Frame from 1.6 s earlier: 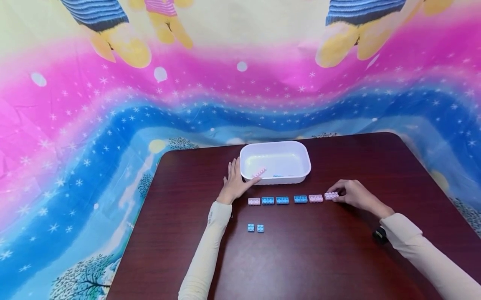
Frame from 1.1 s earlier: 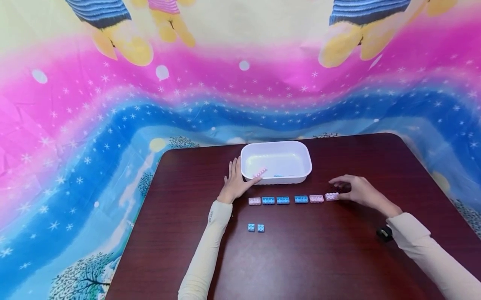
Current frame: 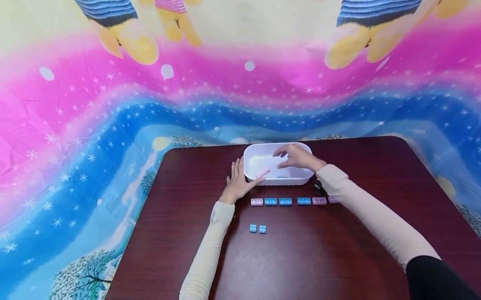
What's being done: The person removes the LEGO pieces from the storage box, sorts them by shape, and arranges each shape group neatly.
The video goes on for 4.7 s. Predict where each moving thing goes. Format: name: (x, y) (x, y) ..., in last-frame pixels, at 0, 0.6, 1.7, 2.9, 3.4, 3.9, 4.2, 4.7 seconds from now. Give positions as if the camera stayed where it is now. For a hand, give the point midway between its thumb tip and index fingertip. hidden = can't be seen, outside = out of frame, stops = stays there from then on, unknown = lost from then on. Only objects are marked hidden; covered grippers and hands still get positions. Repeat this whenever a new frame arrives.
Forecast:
long pink LEGO brick: (263, 174) (261, 173) (261, 172) (264, 172) (275, 168) (282, 187) (278, 211) (264, 240)
right hand: (278, 162) (263, 173) (262, 174) (265, 174) (276, 169) (280, 190) (276, 214) (262, 244)

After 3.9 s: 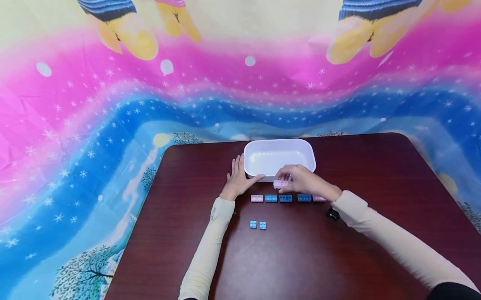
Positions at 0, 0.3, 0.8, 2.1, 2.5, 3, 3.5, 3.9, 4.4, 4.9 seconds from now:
long pink LEGO brick: (283, 184) (278, 208) (264, 237) (258, 248) stops
right hand: (280, 187) (276, 212) (262, 241) (260, 231) (276, 166) (272, 171) (270, 173) (266, 174) (266, 173) (269, 169)

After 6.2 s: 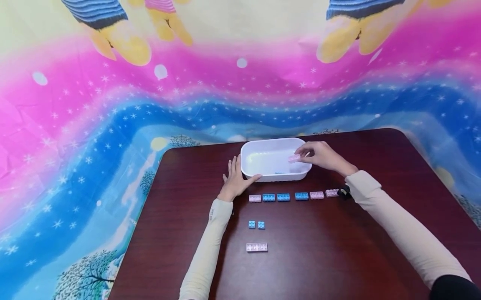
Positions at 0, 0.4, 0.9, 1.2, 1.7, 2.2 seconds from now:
pink LEGO brick: (295, 158) (313, 160) (341, 173) (348, 183) (350, 190) (350, 190)
right hand: (301, 158) (320, 159) (349, 174) (356, 184) (358, 191) (358, 190)

